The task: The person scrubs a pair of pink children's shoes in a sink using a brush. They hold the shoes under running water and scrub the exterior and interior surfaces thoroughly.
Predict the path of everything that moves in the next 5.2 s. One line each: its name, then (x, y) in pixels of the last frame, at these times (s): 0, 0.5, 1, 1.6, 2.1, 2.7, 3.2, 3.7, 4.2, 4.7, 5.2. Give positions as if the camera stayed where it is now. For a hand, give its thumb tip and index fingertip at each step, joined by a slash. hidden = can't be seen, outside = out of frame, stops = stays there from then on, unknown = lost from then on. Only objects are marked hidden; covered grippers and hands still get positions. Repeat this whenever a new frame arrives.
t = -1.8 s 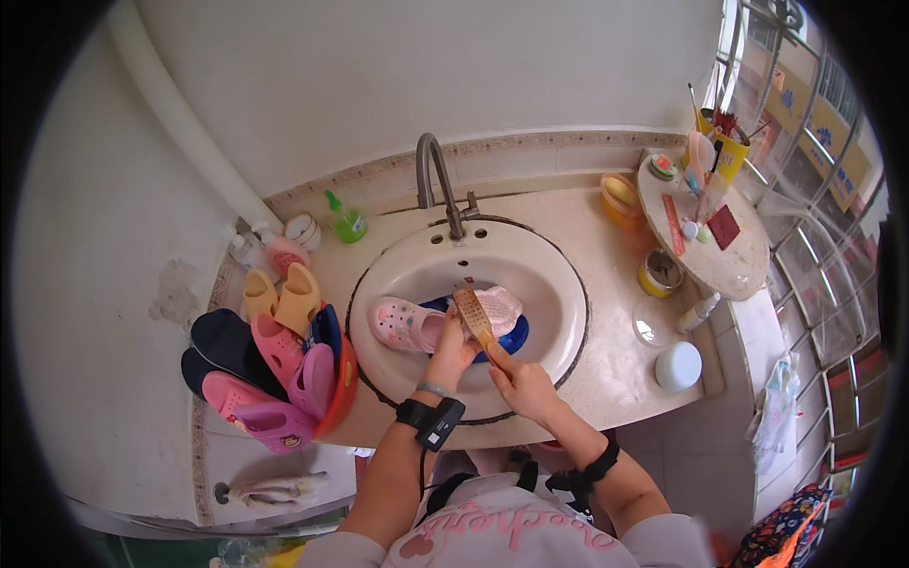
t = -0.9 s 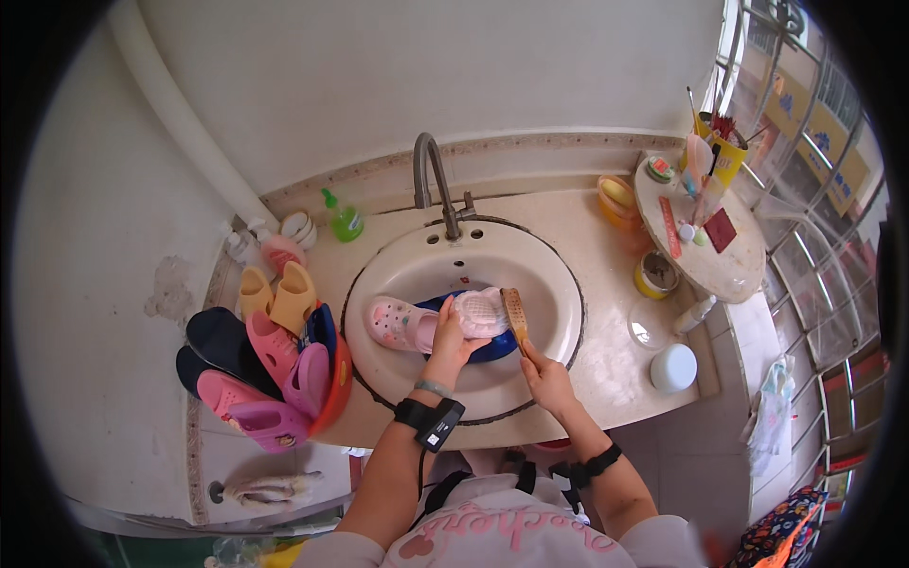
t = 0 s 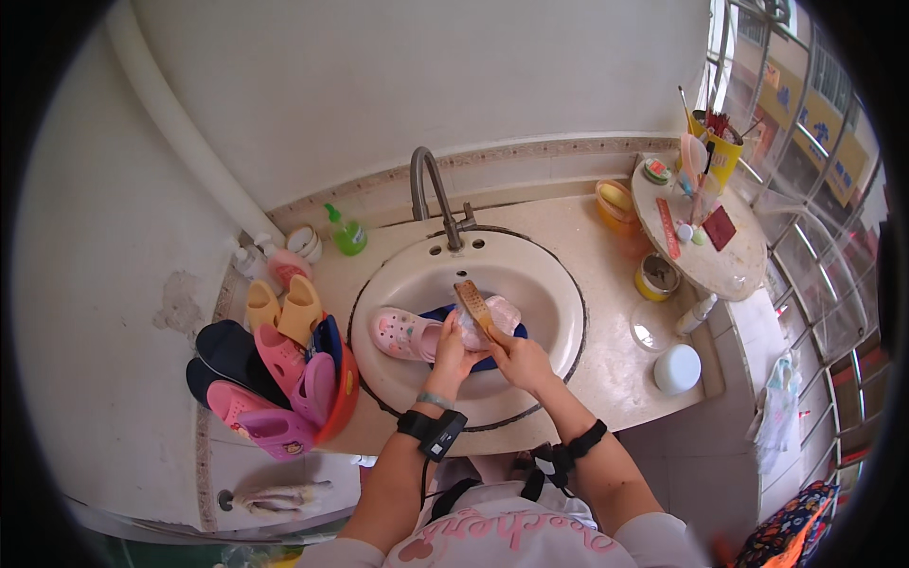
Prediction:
light pink children's clog: (487, 321) (484, 326) (458, 312) (468, 319) (462, 330) (477, 318) (466, 328) (462, 338) (462, 345) (459, 343) (474, 336)
wooden scrub brush: (481, 315) (515, 313) (483, 325) (528, 313) (507, 300) (471, 334) (503, 341) (507, 334) (518, 321) (484, 357) (528, 319)
left hand: (457, 320)/(460, 308) (460, 320)/(462, 307) (435, 323)/(424, 306) (438, 335)/(429, 312) (438, 350)/(431, 323) (452, 341)/(443, 314) (444, 349)/(433, 324) (436, 365)/(426, 338) (433, 372)/(421, 346) (439, 372)/(428, 346) (451, 380)/(456, 366)
right hand: (497, 347)/(496, 331) (517, 335)/(517, 323) (495, 362)/(494, 342) (519, 342)/(522, 329) (502, 329)/(506, 315) (474, 374)/(477, 353) (496, 362)/(500, 349) (498, 354)/(501, 345) (512, 335)/(512, 334) (485, 389)/(490, 373) (528, 340)/(529, 331)

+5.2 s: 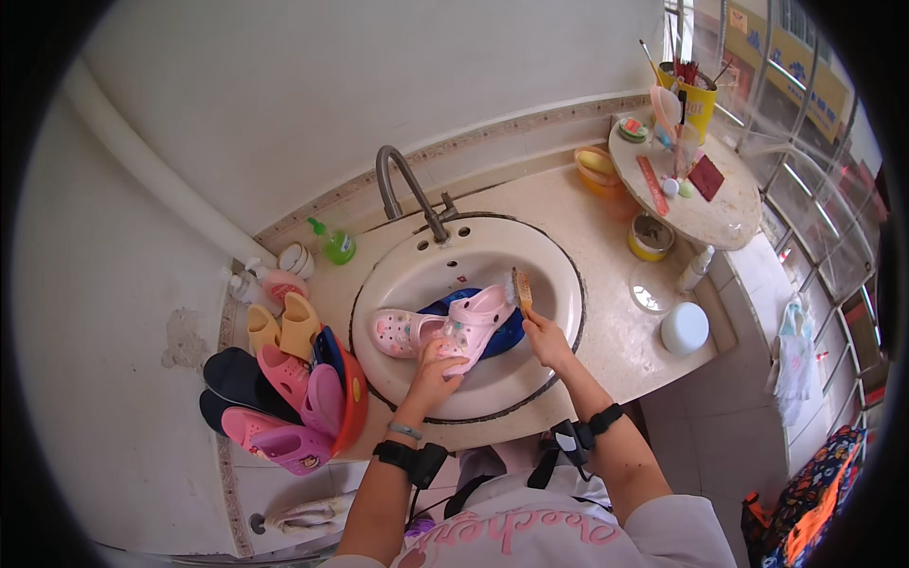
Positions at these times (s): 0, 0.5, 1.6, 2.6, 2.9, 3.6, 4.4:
light pink children's clog: (473, 325) (480, 337) (487, 339) (485, 335) (463, 323) (452, 325) (460, 303)
wooden scrub brush: (524, 300) (511, 304) (463, 351) (539, 304) (527, 305) (500, 348) (474, 317)
left hand: (456, 372)/(459, 358) (464, 370)/(438, 343) (463, 373)/(442, 345) (464, 367)/(445, 338) (448, 356)/(435, 339) (426, 317)/(407, 300) (454, 321)/(469, 315)
right hand: (527, 321)/(527, 311) (520, 330)/(520, 316) (481, 391)/(478, 365) (542, 326)/(544, 314) (540, 320)/(530, 317) (517, 365)/(508, 350) (482, 329)/(475, 314)

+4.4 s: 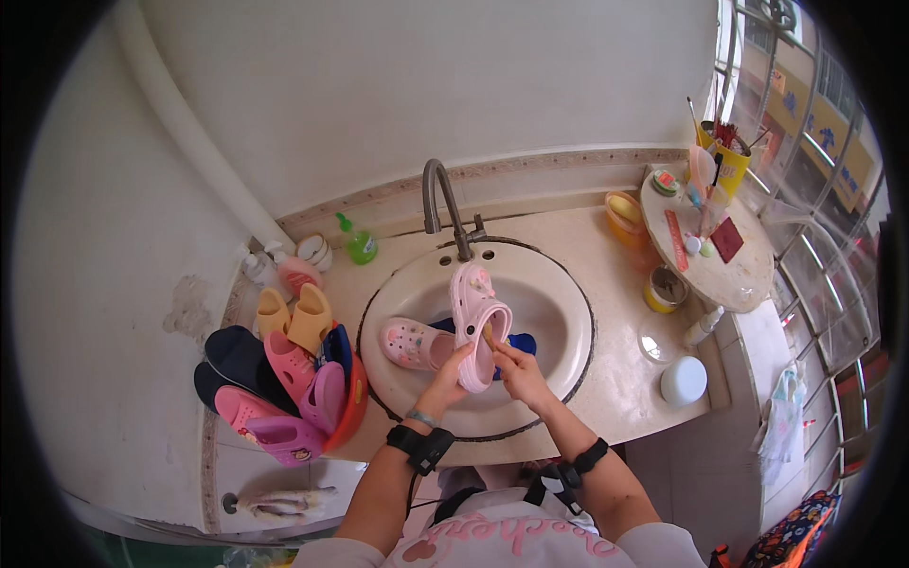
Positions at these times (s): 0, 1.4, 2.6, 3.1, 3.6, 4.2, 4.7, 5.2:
light pink children's clog: (477, 324) (478, 340) (483, 341) (490, 337) stops
wooden scrub brush: (490, 339) (502, 360) (496, 359) (501, 356) (504, 355) (494, 341) stops
left hand: (469, 340)/(483, 337) (461, 343)/(484, 340) (473, 356)/(491, 348) (482, 355)/(501, 347) (483, 355)/(501, 347) (471, 359)/(492, 346) stops
right hand: (496, 352)/(490, 337) (508, 389)/(506, 369) (512, 384)/(509, 372) (516, 380)/(507, 365) (515, 380)/(508, 364) (499, 357)/(493, 340) (506, 365)/(501, 348) (514, 373)/(509, 358)

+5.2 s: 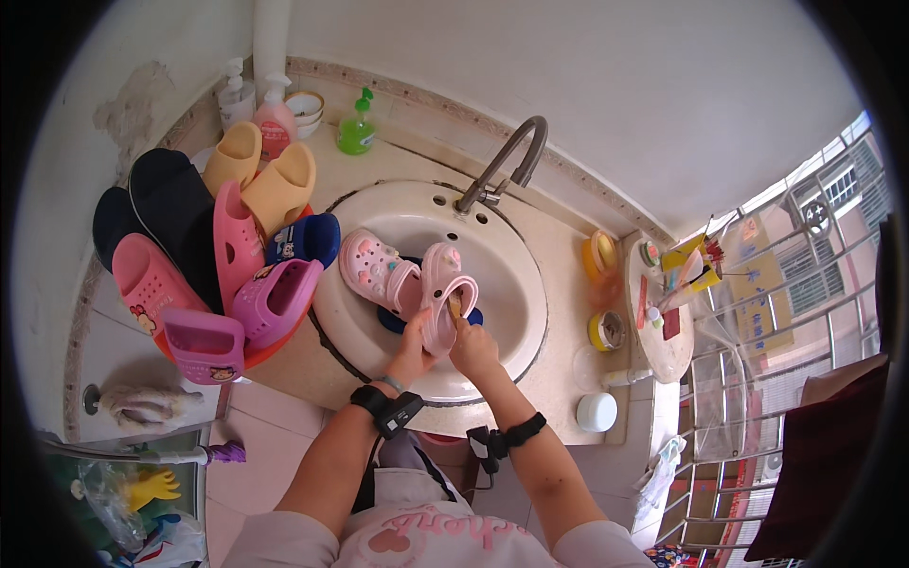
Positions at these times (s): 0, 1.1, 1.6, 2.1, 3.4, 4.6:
wooden scrub brush: (456, 310) (455, 297) (451, 295) (459, 294) (457, 312) (453, 335)
right hand: (461, 344)/(459, 326) (452, 327)/(455, 308) (448, 322)/(451, 298) (455, 327)/(456, 308) (463, 354)/(462, 336) (470, 375)/(464, 359)

